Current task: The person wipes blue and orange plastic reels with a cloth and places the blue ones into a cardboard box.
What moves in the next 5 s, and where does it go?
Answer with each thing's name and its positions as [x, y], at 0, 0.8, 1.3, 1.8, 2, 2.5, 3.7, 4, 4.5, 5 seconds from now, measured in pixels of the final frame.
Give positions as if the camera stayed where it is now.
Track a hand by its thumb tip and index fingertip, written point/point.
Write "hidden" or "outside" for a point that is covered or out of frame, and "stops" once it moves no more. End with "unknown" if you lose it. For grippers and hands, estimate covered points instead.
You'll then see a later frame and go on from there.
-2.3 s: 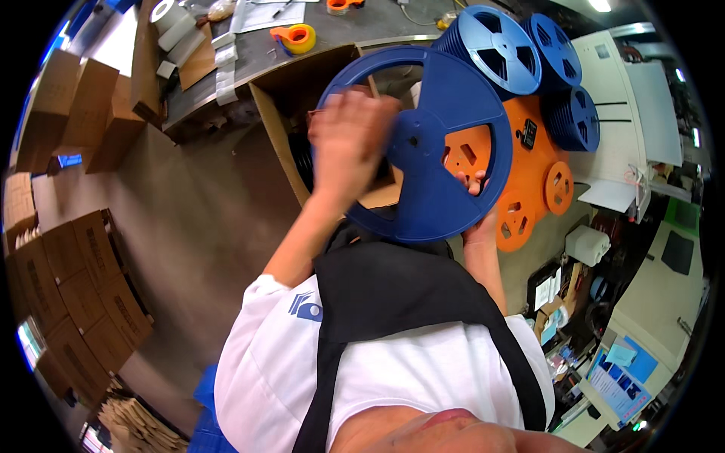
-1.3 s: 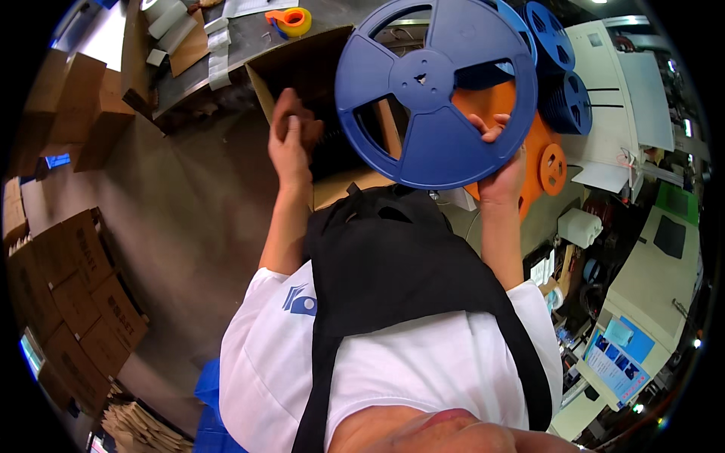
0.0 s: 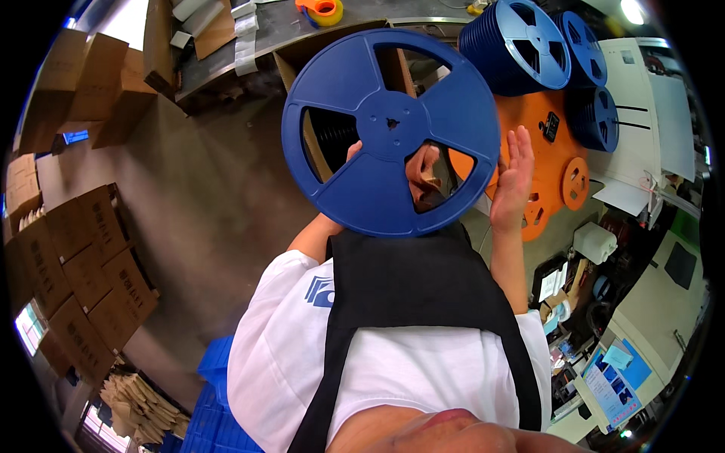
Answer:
brown cloth: [426, 176] [362, 101] [409, 151] [368, 136] [313, 126] [352, 150] [358, 163] [358, 164] [359, 166] [334, 177]
blue plastic reel: [392, 123] [422, 140] [438, 154] [431, 150] [433, 134] [429, 125] [423, 118] [420, 118] [414, 118] [375, 118]
left hand: [360, 150]/[399, 147] [408, 131]/[414, 95] [424, 175]/[445, 150] [353, 120]/[361, 113] [292, 126]/[296, 111] [328, 145]/[345, 134] [353, 164]/[357, 147] [354, 166]/[357, 148] [349, 170]/[352, 152] [322, 183]/[325, 165]
right hand: [514, 170]/[516, 133] [513, 173]/[498, 158] [517, 186]/[505, 173] [516, 180]/[503, 170] [521, 172]/[509, 159] [523, 149]/[503, 138] [532, 121]/[492, 110] [522, 122]/[496, 117] [513, 117]/[483, 114] [489, 116]/[460, 116]

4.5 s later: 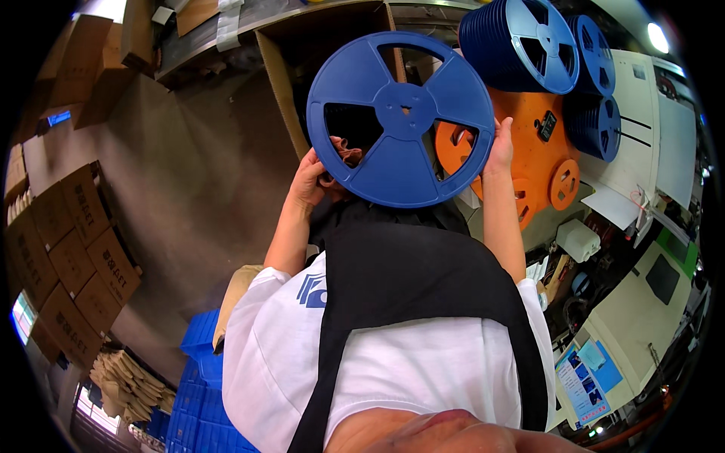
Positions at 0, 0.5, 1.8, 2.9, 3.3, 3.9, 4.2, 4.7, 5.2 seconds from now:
brown cloth: [342, 156] [315, 165] [321, 155] [368, 93] [359, 130] [298, 192] [314, 180] [321, 145] [332, 92]
blue plastic reel: [406, 111] [363, 106] [346, 88] [368, 67] [321, 110] hidden hidden hidden hidden
blue plastic reel: [545, 39] [545, 39] [545, 39] [545, 39] [545, 39] [545, 39] [547, 51] [536, 72] [454, 106]
left hand: [331, 160]/[336, 140] [302, 171]/[307, 151] [317, 164]/[310, 144] [364, 91]/[362, 82] [360, 116]/[353, 104] [296, 179]/[292, 169] [309, 170]/[303, 157] [316, 131]/[311, 119] [305, 87]/[318, 72]
right hand: [512, 120]/[480, 112] [487, 113]/[455, 109] [463, 173]/[456, 175] [471, 188]/[463, 189] [472, 184]/[466, 186] [495, 66]/[508, 52] [490, 74]/[497, 65] [475, 146]/[482, 129] [436, 198]/[434, 187]

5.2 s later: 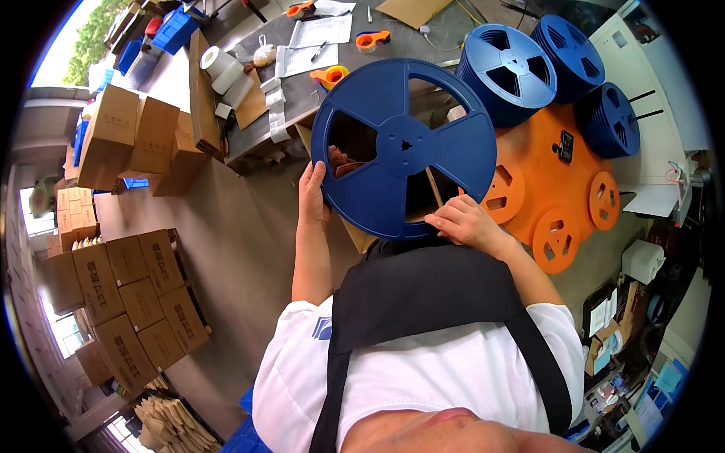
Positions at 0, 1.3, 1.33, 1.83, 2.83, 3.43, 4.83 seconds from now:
brown cloth: [341, 162] [354, 192] [354, 192] [357, 195] [353, 184] [373, 184] [392, 171]
blue plastic reel: [404, 145] [386, 162] [385, 161] [393, 164] [395, 179] [405, 185] [400, 189]
left hand: [319, 160]/[330, 149] [339, 195]/[346, 185] [339, 195]/[346, 185] [339, 196]/[347, 185] [389, 196]/[393, 171] [425, 202]/[434, 177] [442, 182]/[450, 152]
right hand: [442, 232]/[432, 221] [446, 233]/[436, 216] [448, 233]/[439, 214] [505, 150]/[468, 148] [482, 158]/[448, 164] [486, 166]/[449, 175] [484, 171]/[447, 178]

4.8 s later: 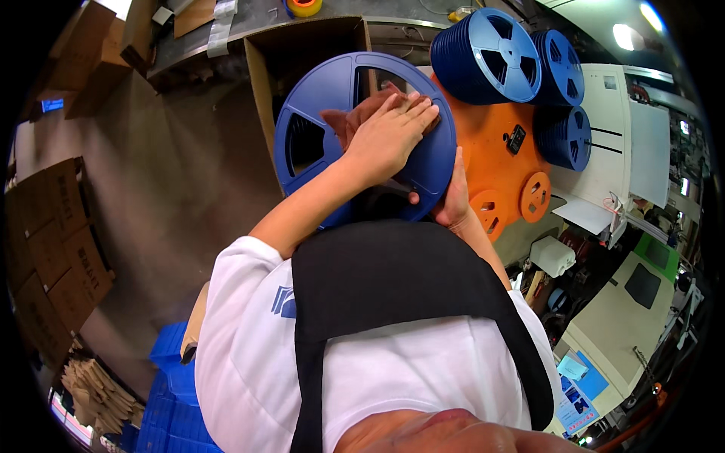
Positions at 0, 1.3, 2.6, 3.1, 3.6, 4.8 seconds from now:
brown cloth: [362, 117] [375, 157] [290, 173] [290, 145] [268, 154] [300, 99]
blue plastic reel: [365, 138] [356, 140] [370, 120] [350, 119] [322, 118] [333, 88]
left hand: [417, 144]/[436, 117] [408, 190]/[428, 176] [265, 156]/[281, 148] [267, 156]/[280, 141] [252, 168]/[260, 152] [275, 79]/[297, 75]
right hand: [463, 147]/[420, 140] [466, 147]/[416, 146] [470, 141]/[431, 130] [454, 121]/[407, 116] [426, 118]/[391, 123] [391, 127]/[388, 126]

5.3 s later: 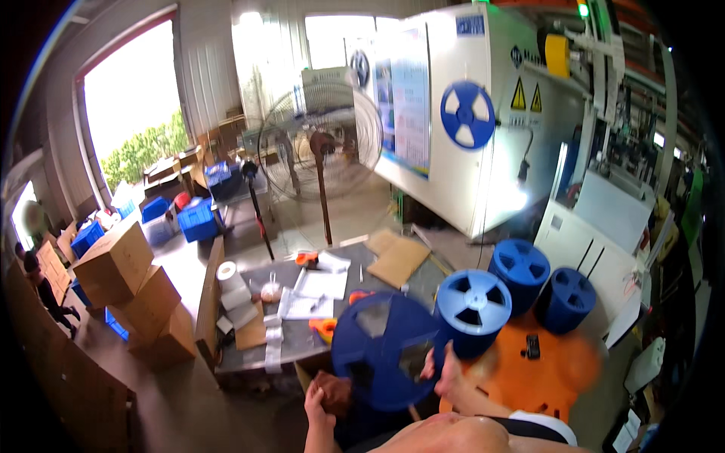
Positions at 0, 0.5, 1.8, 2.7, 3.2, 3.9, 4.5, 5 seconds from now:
brown cloth: [333, 393] [320, 414] [320, 418] [360, 431] [386, 438] [357, 447] [392, 421] outside
blue plastic reel: [385, 349] [403, 313] [410, 340] [408, 358] [364, 373] [337, 400] [368, 386] hidden
left hand: [322, 391]/[323, 376] [308, 414]/[307, 401] [307, 415]/[303, 406] [372, 426]/[377, 400] [366, 429]/[367, 417] [339, 435]/[341, 427] [380, 411]/[374, 406] [375, 451]/[370, 449]
right hand: [452, 341]/[432, 357] [485, 319]/[471, 332] [493, 328]/[474, 346] [485, 337]/[469, 350] [470, 325]/[442, 337] [495, 365]/[477, 375] [511, 383]/[498, 392] [465, 348]/[472, 331]

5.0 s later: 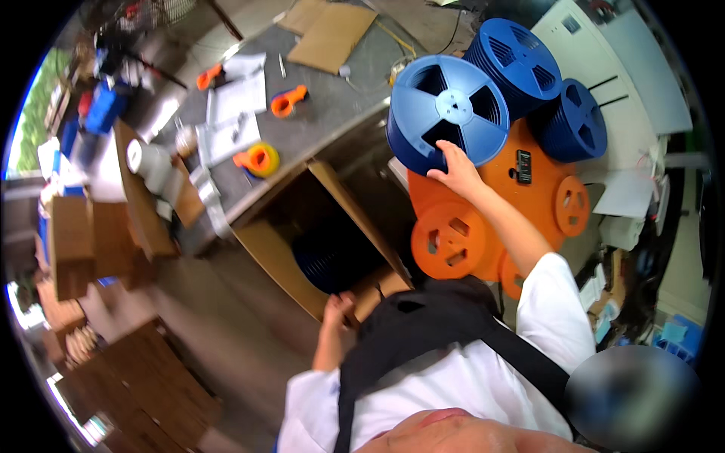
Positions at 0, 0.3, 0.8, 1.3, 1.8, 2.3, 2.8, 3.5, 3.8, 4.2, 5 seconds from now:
brown cloth: [347, 306] [344, 313] [331, 303] [316, 291] [300, 277] [277, 312] [300, 333] [366, 302] [366, 336] [370, 343] [315, 355]
stack of blue reels: [449, 113] [428, 113] [426, 117] [481, 169] [417, 265] [385, 297] [413, 269] [438, 261] [435, 257] [431, 268] [450, 265]
blue plastic reel: [453, 105] [433, 108] [434, 118] [509, 184] [396, 298] [377, 359] [397, 314] [417, 290] [415, 279] [393, 320] [302, 330]
left hand: [351, 303]/[346, 299] [343, 312]/[340, 306] [341, 277]/[335, 270] [324, 279]/[322, 273] [285, 281]/[281, 266] [262, 318]/[253, 301] [295, 338]/[271, 327] [377, 324]/[376, 303] [380, 359]/[384, 349] [375, 365]/[384, 355] [297, 355]/[296, 343]
right hand: [429, 175]/[438, 148] [401, 181]/[409, 168] [411, 177]/[413, 170] [435, 205]/[442, 199] [450, 270]/[442, 275] [472, 332]/[446, 326] [513, 331]/[491, 320] [520, 332]/[504, 317] [517, 320]/[500, 312] [505, 297]/[470, 293] [511, 302]/[491, 298]

